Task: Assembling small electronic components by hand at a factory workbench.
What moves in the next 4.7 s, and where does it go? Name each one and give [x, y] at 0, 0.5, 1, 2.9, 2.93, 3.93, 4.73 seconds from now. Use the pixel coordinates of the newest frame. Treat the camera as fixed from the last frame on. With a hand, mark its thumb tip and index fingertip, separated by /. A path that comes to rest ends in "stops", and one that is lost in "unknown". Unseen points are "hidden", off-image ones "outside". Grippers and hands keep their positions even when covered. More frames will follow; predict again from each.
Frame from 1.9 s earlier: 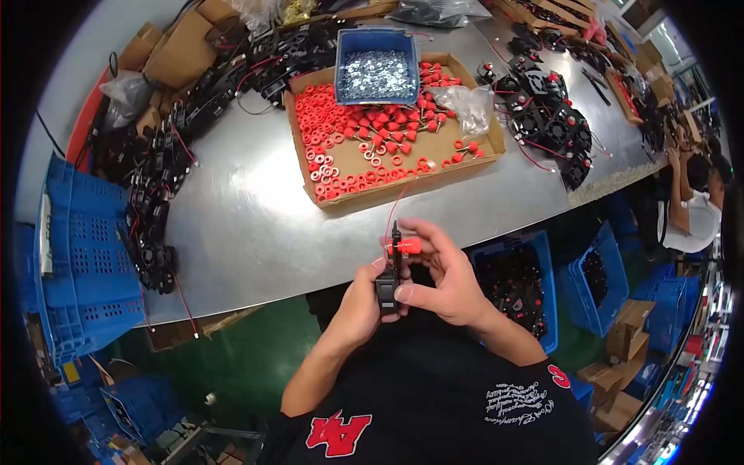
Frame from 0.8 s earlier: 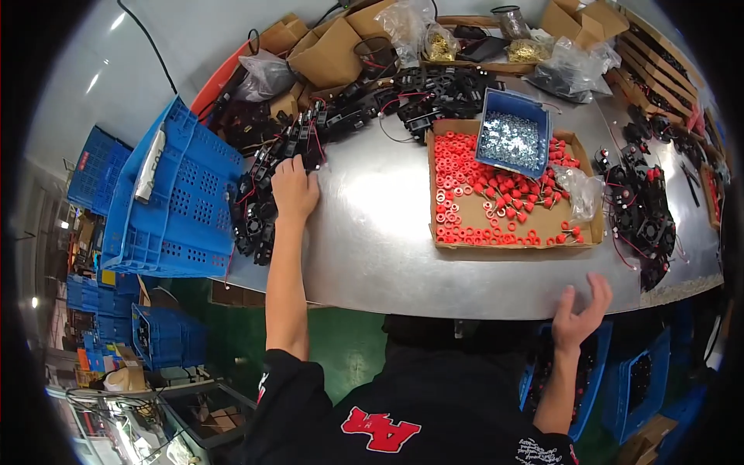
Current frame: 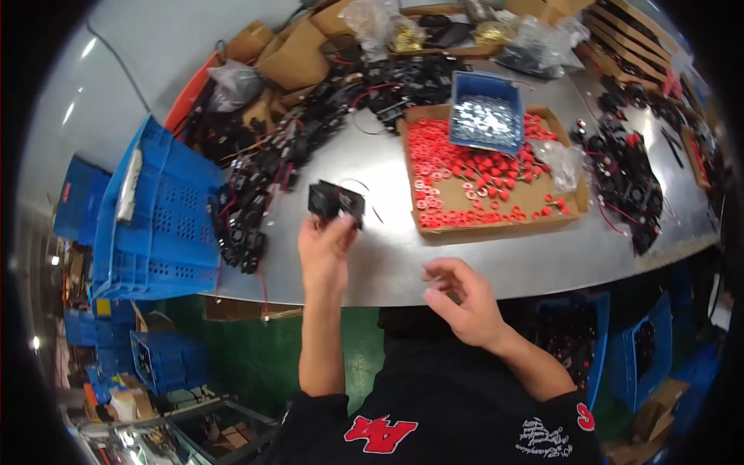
black fan assembly with wire: [336, 203] [451, 285] [432, 290] [389, 290] [389, 290] [396, 291] [432, 284]
red knob with metal shaft: hidden hidden hidden [415, 286] [414, 287] [424, 289] [441, 283]
left hand: [346, 214]/[336, 207] [472, 330]/[482, 305] [435, 302]/[433, 279] [409, 291]/[414, 281] [408, 291]/[413, 281] [420, 294]/[425, 282] [429, 286]/[440, 284]
right hand: [430, 295]/[430, 270] [464, 301]/[488, 239] [527, 228]/[526, 229] [423, 194]/[425, 189] [425, 192]/[427, 188] [439, 296]/[436, 281] [450, 292]/[448, 275]

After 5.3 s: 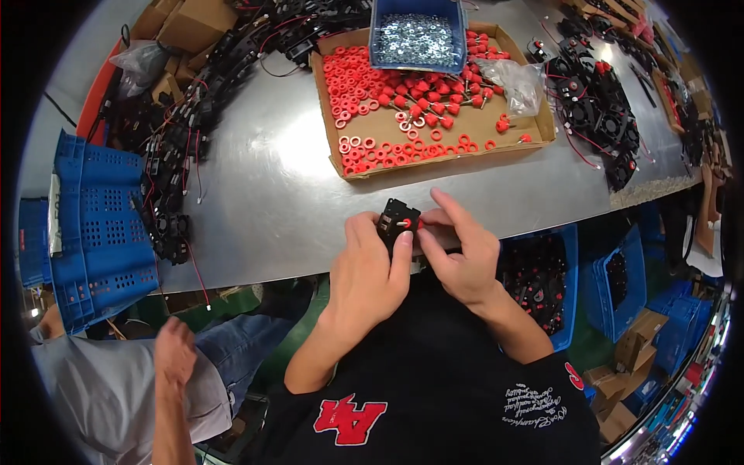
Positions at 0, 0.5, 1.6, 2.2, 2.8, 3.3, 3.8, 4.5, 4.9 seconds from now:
black fan assembly with wire: [396, 230] [403, 227] [408, 218] [404, 222] [419, 209] [405, 223] stops
left hand: [408, 236]/[382, 225] [412, 235]/[381, 227] [419, 239]/[391, 228] [412, 241]/[387, 226] [427, 228]/[399, 193] [415, 239]/[383, 222] [423, 244]/[391, 229] stops
right hand: [425, 234]/[432, 195] [443, 133]/[449, 125] [435, 237]/[426, 222] [522, 95]/[529, 92] [528, 82]/[530, 76] [518, 90]/[524, 89] [523, 96]/[525, 93] [437, 223]/[430, 210] [431, 223]/[422, 213]

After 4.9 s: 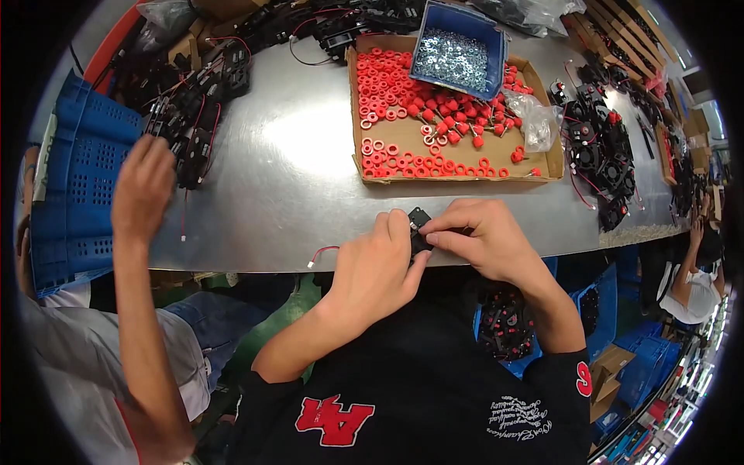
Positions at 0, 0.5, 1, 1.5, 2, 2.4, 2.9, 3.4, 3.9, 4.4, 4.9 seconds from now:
black fan assembly with wire: [417, 232] [418, 233] [421, 232] [418, 232] [416, 232] [414, 230] [415, 229] [417, 230] [420, 231] [419, 234] [613, 152]
left hand: [423, 256]/[398, 235] [419, 254]/[396, 235] [423, 254]/[400, 233] [422, 256]/[396, 233] [421, 254]/[398, 233] [422, 251]/[396, 232] [420, 252]/[396, 233] [418, 254]/[396, 234] [421, 253]/[396, 234] [427, 252]/[399, 225] [366, 188]/[343, 157]
right hand: [439, 237]/[431, 225] [462, 67]/[460, 66] [464, 60]/[472, 60] [444, 239]/[438, 227] [438, 254]/[434, 239] [445, 244]/[434, 227] [435, 244]/[433, 232] [432, 250]/[439, 230] [450, 244]/[445, 236] [457, 243]/[458, 222] [619, 150]/[619, 146]

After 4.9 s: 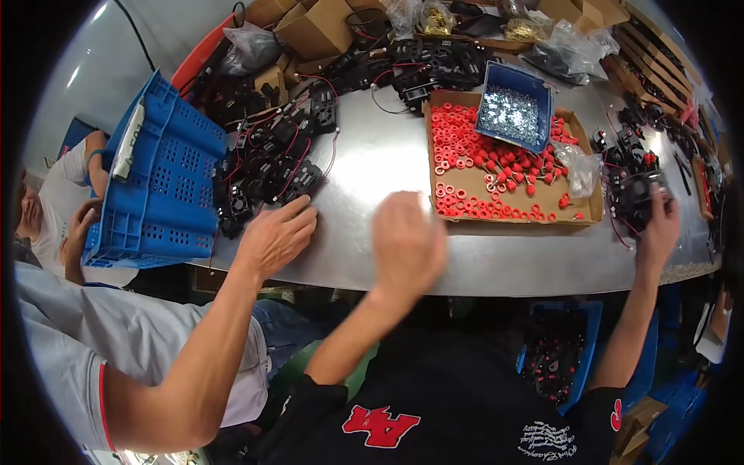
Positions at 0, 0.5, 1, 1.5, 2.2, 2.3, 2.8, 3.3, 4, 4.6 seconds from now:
black fan assembly with wire: [644, 192] [652, 206] stops
black fan assembly with wire: [296, 184] [289, 172] [452, 238] [416, 259] [428, 281] [425, 281] [404, 284] [419, 274] [463, 278] [470, 270]
red knob with metal shaft: hidden hidden hidden hidden [441, 269] [441, 266] [423, 269] [438, 269] [477, 257] [470, 269]
left hand: [437, 224]/[420, 195] [310, 178]/[295, 162] [416, 252]/[388, 219] [427, 254]/[414, 229] [438, 266]/[438, 246] [437, 267]/[437, 248] [421, 268]/[414, 247] [440, 271]/[427, 243] [465, 296]/[473, 260] [474, 289]/[461, 257]
right hand: [655, 190]/[656, 187] [633, 189]/[665, 184] [465, 260]/[465, 225] [473, 259]/[481, 242] [457, 272]/[455, 259] [454, 272]/[451, 257] [480, 177]/[482, 171] [472, 267]/[471, 254] [483, 262]/[482, 247] [482, 278]/[481, 263]

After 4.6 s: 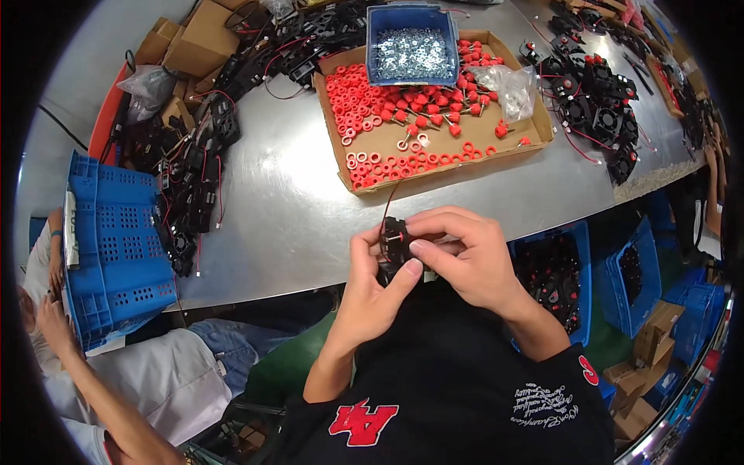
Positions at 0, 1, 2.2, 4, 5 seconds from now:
black fan assembly with wire: [394, 246] [407, 230] [405, 227] stops
left hand: [417, 260]/[397, 226] [419, 243]/[389, 216] stops
right hand: [422, 246]/[417, 229] [425, 237]/[428, 203] [424, 225]/[430, 221] [422, 221]/[419, 214] [428, 242]/[414, 227]

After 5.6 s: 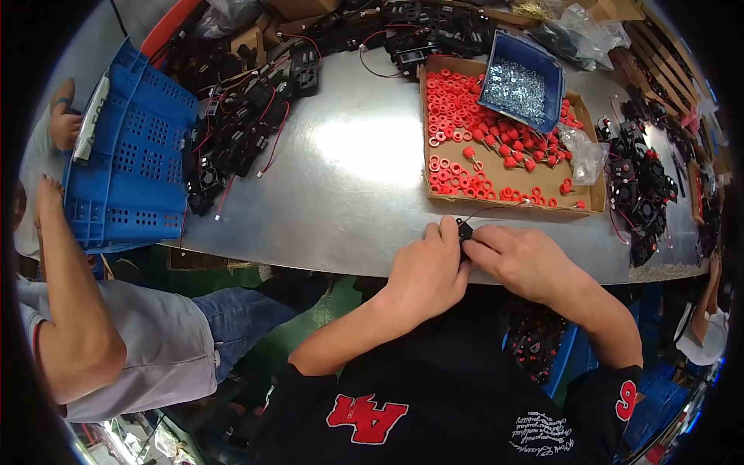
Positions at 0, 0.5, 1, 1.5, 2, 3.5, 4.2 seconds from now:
black fan assembly with wire: [464, 235] [461, 237] [462, 240] [462, 240] [460, 237] [428, 249] [450, 241]
left hand: [465, 262]/[446, 238] [461, 262]/[444, 236] [464, 262]/[444, 236] [461, 261]/[442, 234] [462, 260]/[442, 234] [448, 257]/[429, 227] [460, 261]/[432, 234]
right hand: [489, 265]/[478, 251] [473, 263]/[493, 251] [482, 261]/[488, 251] [476, 256]/[480, 241] [481, 254]/[476, 236] [450, 253]/[447, 229] [588, 168]/[589, 167]

